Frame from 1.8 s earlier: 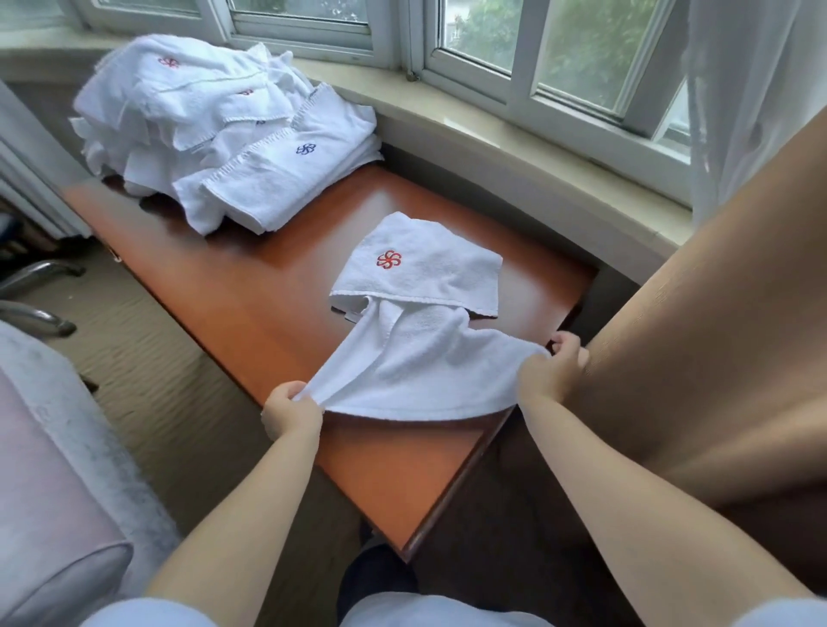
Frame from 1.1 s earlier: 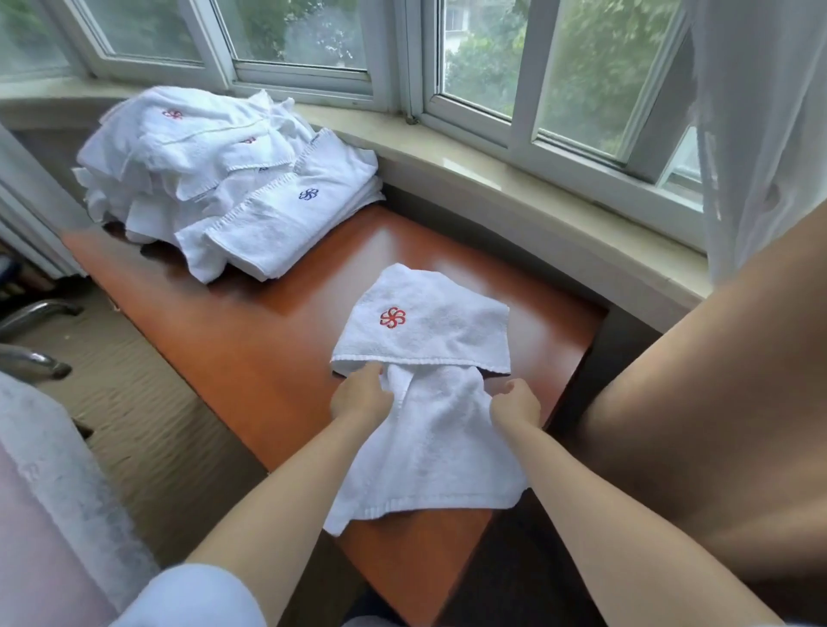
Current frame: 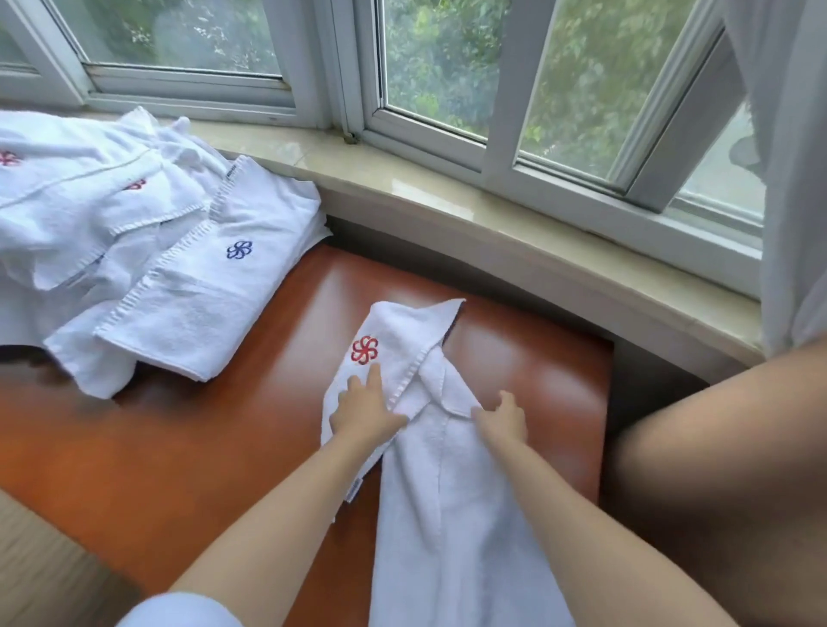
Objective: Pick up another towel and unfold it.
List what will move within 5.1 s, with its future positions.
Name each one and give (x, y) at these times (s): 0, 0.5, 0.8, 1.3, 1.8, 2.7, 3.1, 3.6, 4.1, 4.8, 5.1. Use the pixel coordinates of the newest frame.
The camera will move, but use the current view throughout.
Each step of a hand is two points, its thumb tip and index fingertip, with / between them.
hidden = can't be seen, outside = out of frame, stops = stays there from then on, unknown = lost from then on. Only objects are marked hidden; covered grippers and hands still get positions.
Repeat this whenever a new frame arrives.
white towel with red flower: (433, 452) (435, 430) (446, 456) (435, 488) (431, 486) (480, 573) (466, 548) (447, 457) (443, 424) (458, 480) (484, 584)
left hand: (404, 410)/(372, 359) (389, 313)/(402, 251) (409, 437)/(401, 384) (365, 512)/(384, 481) (387, 565)/(320, 506) outside/(399, 603) (407, 520)/(393, 503) (409, 331)/(379, 319) (415, 291)/(417, 300) (320, 383)/(322, 352) (327, 535)/(318, 520)
right hand: (476, 409)/(498, 391) (487, 420)/(483, 427) (491, 425)/(485, 437) (487, 450)/(496, 412) (479, 482)/(494, 436) (521, 597)/(520, 565) (482, 485)/(476, 456) (479, 348)/(471, 338) (459, 329)/(467, 316) (567, 391)/(554, 384) (624, 472)/(611, 465)

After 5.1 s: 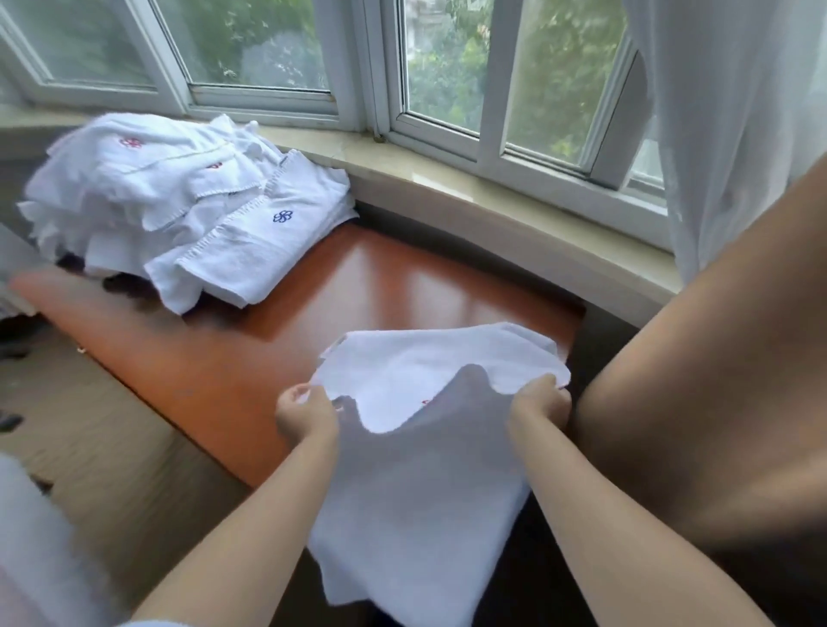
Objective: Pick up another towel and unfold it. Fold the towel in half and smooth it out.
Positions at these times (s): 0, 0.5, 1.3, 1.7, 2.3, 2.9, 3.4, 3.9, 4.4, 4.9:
white towel with red flower: (426, 446) (420, 431) (392, 317) (398, 351) (403, 368) (408, 381) (405, 398) (401, 402) stops
left hand: (316, 396)/(311, 389) (368, 412)/(367, 409) (282, 301)/(284, 290) (287, 404)/(277, 408) (287, 434)/(288, 444) (275, 456)/(269, 458) (265, 483)/(260, 479) (294, 405)/(276, 415) (286, 384)/(281, 405) (213, 367)/(214, 376)
right hand: (552, 381)/(550, 385) (455, 400)/(467, 406) (518, 267)/(512, 268) (543, 380)/(536, 388) (536, 413)/(529, 422) (563, 441)/(561, 429) (555, 464)/(547, 445) (524, 395)/(537, 398) (512, 364)/(522, 378) (571, 332)/(570, 342)

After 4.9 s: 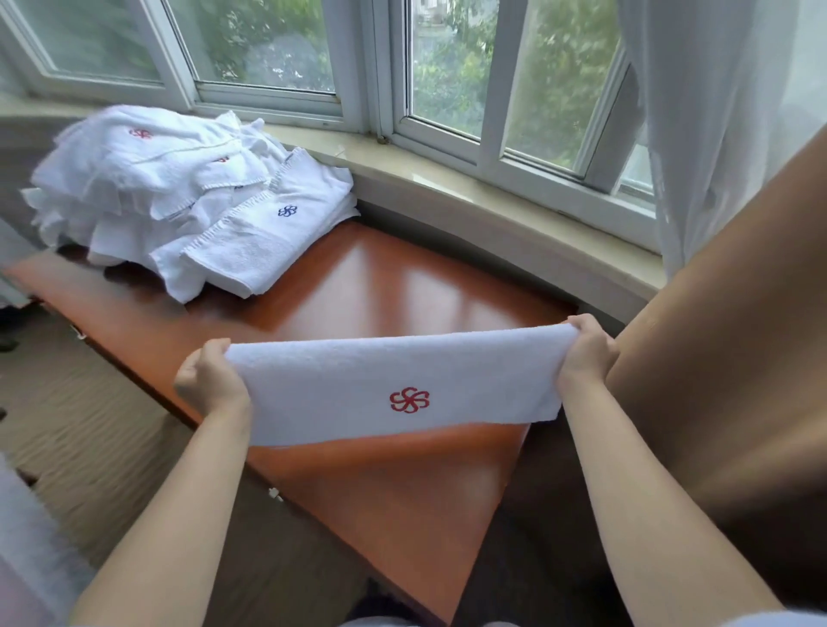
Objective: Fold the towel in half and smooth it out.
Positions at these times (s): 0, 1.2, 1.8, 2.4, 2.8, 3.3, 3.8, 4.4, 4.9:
white towel with red flower: (407, 384) (398, 406) (398, 415) (401, 395) (401, 417) (400, 428) (325, 405) (156, 287) (158, 173)
left hand: (228, 344)/(228, 352) (273, 410)/(272, 428) (268, 443)/(266, 458) (257, 385)/(258, 398) (258, 427)/(260, 445) (295, 464)/(295, 454) (231, 384)/(234, 379) (107, 240)/(88, 236) (136, 140)/(127, 132)
right hand: (567, 320)/(566, 328) (517, 387)/(520, 390) (509, 391)/(514, 395) (523, 335)/(519, 336) (537, 406)/(539, 411) (504, 399)/(519, 398) (390, 309)/(394, 298) (218, 206)/(235, 208) (213, 122)/(219, 125)

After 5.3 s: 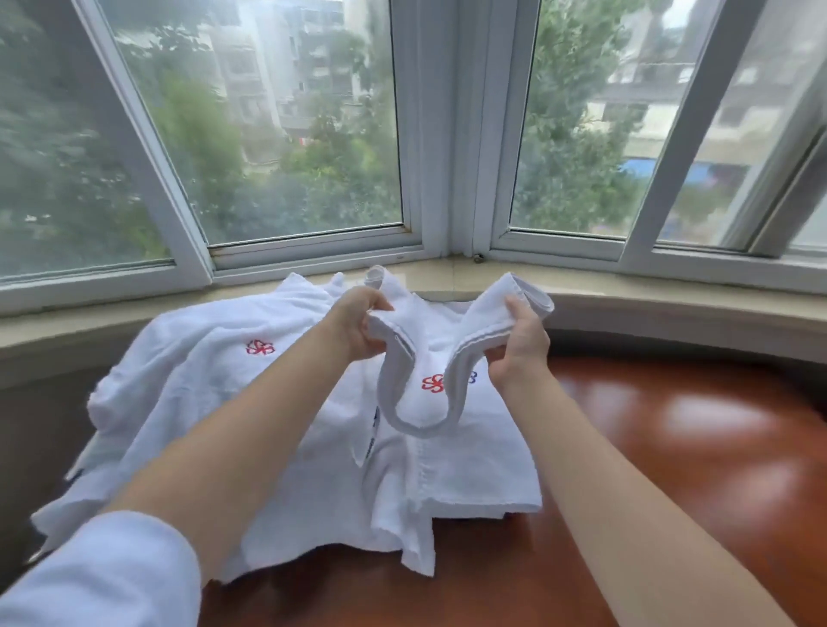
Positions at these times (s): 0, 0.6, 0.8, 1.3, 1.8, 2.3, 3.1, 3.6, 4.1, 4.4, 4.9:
white towel with red flower: (430, 368) (417, 307) (444, 313) (451, 340) (450, 373) (452, 389) (446, 394) stops
white towel with red flower: (220, 381) (220, 381) (220, 381) (220, 381) (220, 381) (220, 381) (220, 381) (220, 381) (200, 372) (156, 380) (56, 333)
left hand: (391, 320)/(400, 315) (411, 227)/(436, 220) (407, 268)/(423, 252) (434, 334)/(438, 324) (427, 376)/(440, 349) (427, 361)/(430, 350) (424, 370)/(415, 321) (400, 349)/(392, 338) (244, 335)/(254, 323) (202, 351)/(193, 346) (114, 194)/(128, 193)
right hand: (499, 299)/(498, 305) (503, 288)/(510, 282) (462, 372)/(470, 369) (467, 407)/(482, 400) (474, 453)/(482, 446) (465, 425)/(491, 418) (458, 355)/(474, 339) (427, 388)/(444, 379) (323, 377)/(341, 365) (244, 364)/(266, 351) (107, 309)/(183, 267)

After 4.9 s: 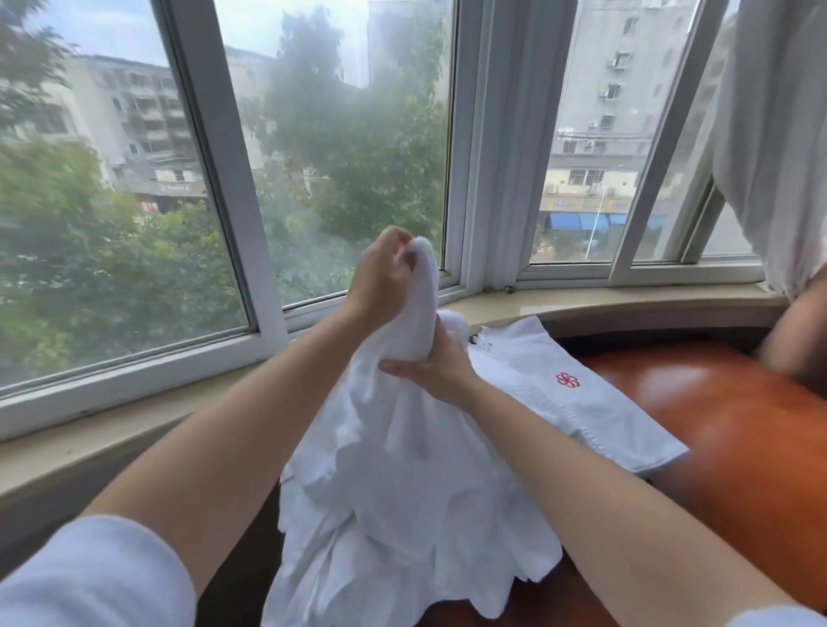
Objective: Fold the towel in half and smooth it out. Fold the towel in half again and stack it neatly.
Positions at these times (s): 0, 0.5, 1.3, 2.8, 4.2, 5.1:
white towel with red flower: (394, 381) (436, 375) (509, 349) (792, 376) outside (699, 407)
left hand: (406, 249)/(410, 248) (372, 376)/(364, 370) (496, 381)/(477, 374) (805, 351)/(817, 347) outside (768, 432)/(759, 431)
right hand: (380, 360)/(410, 313) (465, 257)/(488, 248) (555, 289)/(563, 287) outside outside (768, 412)/(758, 423)

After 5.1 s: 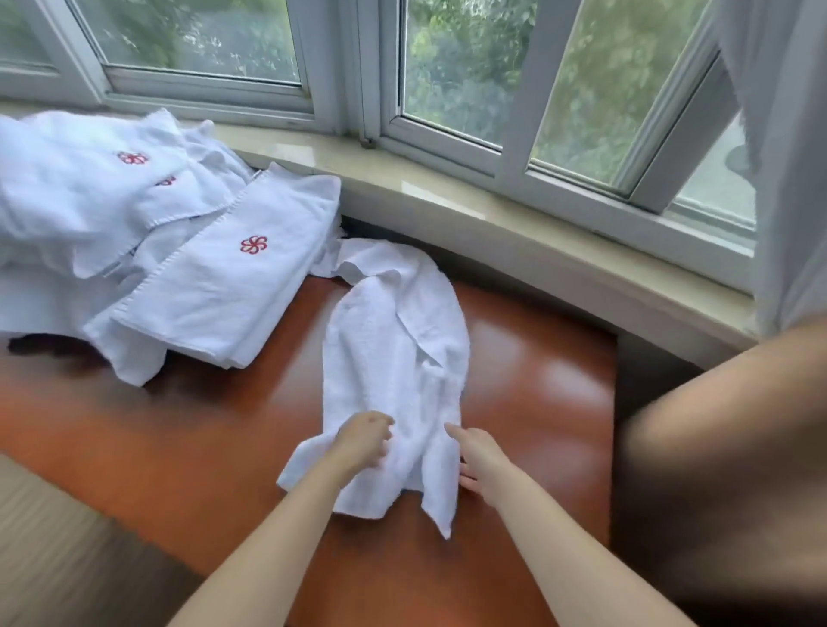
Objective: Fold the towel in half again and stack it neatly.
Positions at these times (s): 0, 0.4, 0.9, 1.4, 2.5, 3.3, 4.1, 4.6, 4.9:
white towel with red flower: (392, 368) (412, 383) (501, 498) (494, 512) (436, 419) (436, 432) (485, 526) (443, 462) (421, 417)
left hand: (384, 430)/(395, 428) (348, 464)/(347, 472) outside (407, 558)/(387, 530) (361, 342)/(356, 337) (333, 318)/(333, 328) (432, 525)/(406, 532) (376, 457)/(371, 459) (335, 398)/(335, 391)
right hand: (443, 425)/(451, 436) (470, 454)/(462, 444) (631, 528)/(643, 522) (519, 535)/(507, 490) (429, 308)/(429, 308) (497, 374)/(506, 371) (533, 498)/(534, 490) (463, 455)/(468, 410) (453, 359)/(449, 342)

